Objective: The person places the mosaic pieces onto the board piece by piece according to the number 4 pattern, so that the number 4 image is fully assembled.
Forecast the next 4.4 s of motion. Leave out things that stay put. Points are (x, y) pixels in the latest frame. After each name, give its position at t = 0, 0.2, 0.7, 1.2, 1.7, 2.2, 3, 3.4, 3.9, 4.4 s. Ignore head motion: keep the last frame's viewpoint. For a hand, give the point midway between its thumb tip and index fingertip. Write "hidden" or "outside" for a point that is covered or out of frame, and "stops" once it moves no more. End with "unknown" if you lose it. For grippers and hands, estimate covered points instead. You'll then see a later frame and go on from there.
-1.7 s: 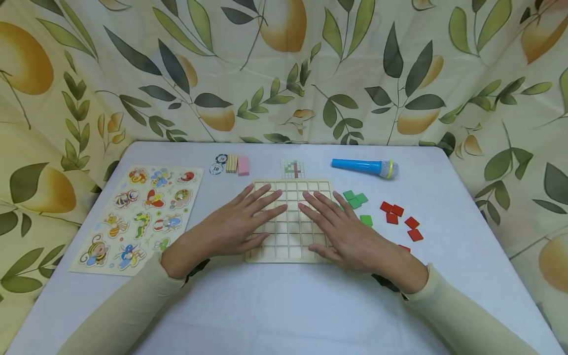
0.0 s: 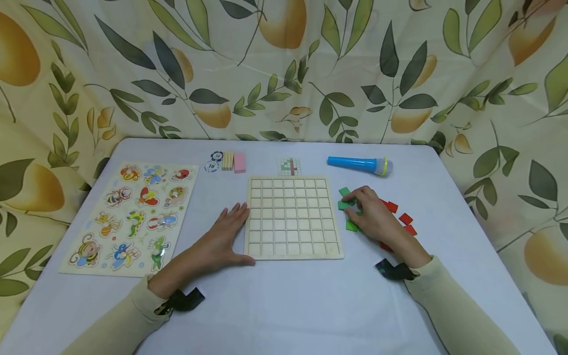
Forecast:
green square tile: (343, 205) (343, 205) (341, 202) (304, 183) (297, 183) stops
right hand: (353, 206) (352, 206) (349, 203) (314, 185) (307, 184) (315, 177) (380, 208) (370, 204) stops

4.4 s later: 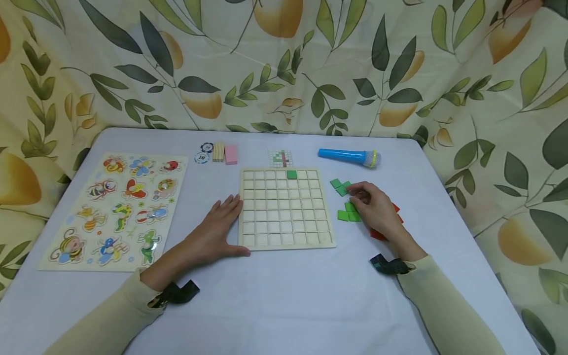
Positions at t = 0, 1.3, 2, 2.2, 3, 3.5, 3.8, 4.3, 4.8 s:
green square tile: (342, 190) (316, 189) (280, 184) stops
light green square tile: (343, 215) (343, 215) (343, 215) (343, 215) (343, 215) (343, 215) (343, 214) (343, 213) (319, 209)
right hand: (359, 194) (326, 191) (291, 187) (291, 186) (346, 197) (348, 208) (350, 214) (351, 215) (328, 211)

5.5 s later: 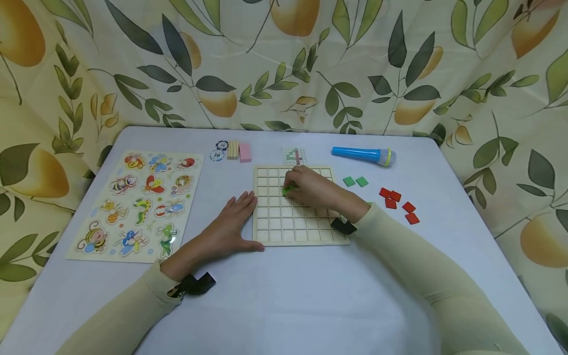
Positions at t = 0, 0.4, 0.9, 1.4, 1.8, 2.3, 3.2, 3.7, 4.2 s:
light green square tile: (368, 206) (368, 206) (368, 206) (368, 206) (368, 206) (369, 206) (372, 227) (374, 224) (356, 212)
right hand: (295, 194) (292, 192) (301, 190) (382, 191) (384, 204) (381, 207) (379, 219) (378, 227) (362, 217)

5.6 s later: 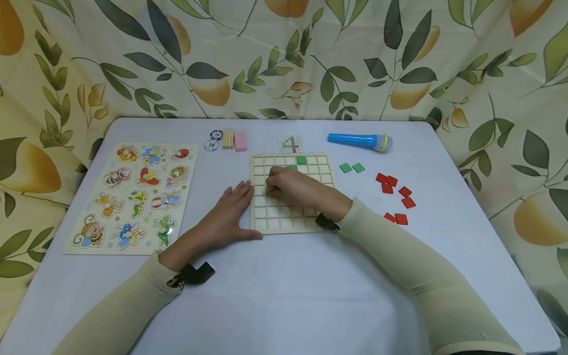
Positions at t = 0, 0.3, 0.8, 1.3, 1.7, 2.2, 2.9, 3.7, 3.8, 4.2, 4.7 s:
green square tile: (345, 168) (345, 168) (345, 168) (345, 168) (345, 168) (347, 165) (346, 168) (276, 198) stops
right hand: (280, 195) (281, 195) (290, 188) (369, 168) (357, 165) (357, 165) (355, 169) (285, 203) (283, 203) (281, 203) (313, 192)

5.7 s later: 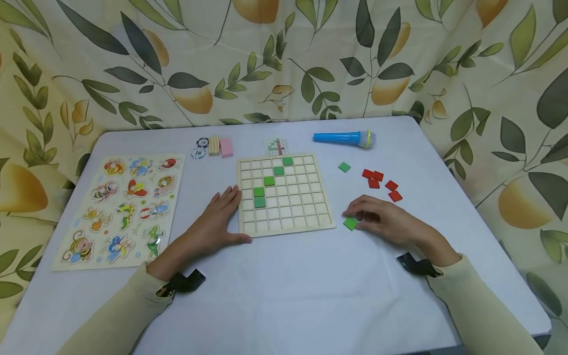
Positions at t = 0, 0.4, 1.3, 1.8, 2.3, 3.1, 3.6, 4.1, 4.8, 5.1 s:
light green square tile: (351, 223) (346, 214) (271, 201) stops
green square tile: (344, 167) (344, 167) (344, 167) (344, 167) (344, 166) (344, 166) (344, 167) (299, 189) (282, 198) (282, 199)
right hand: (360, 222) (356, 216) (284, 206) (283, 206) (338, 158) (355, 166) (355, 167) (310, 192) (294, 203) (296, 205)

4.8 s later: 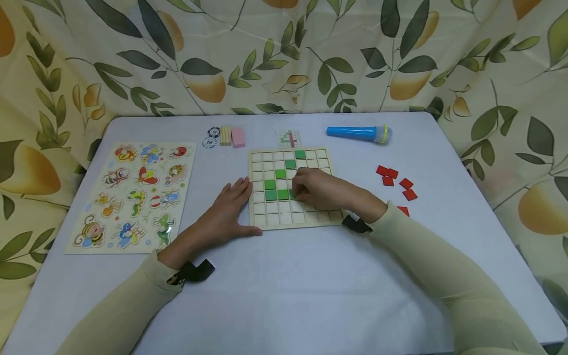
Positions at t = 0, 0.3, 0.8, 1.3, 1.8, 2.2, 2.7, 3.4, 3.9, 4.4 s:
right hand: (306, 198) (309, 200) (407, 165) (450, 168) (430, 183) (428, 186) (424, 192) stops

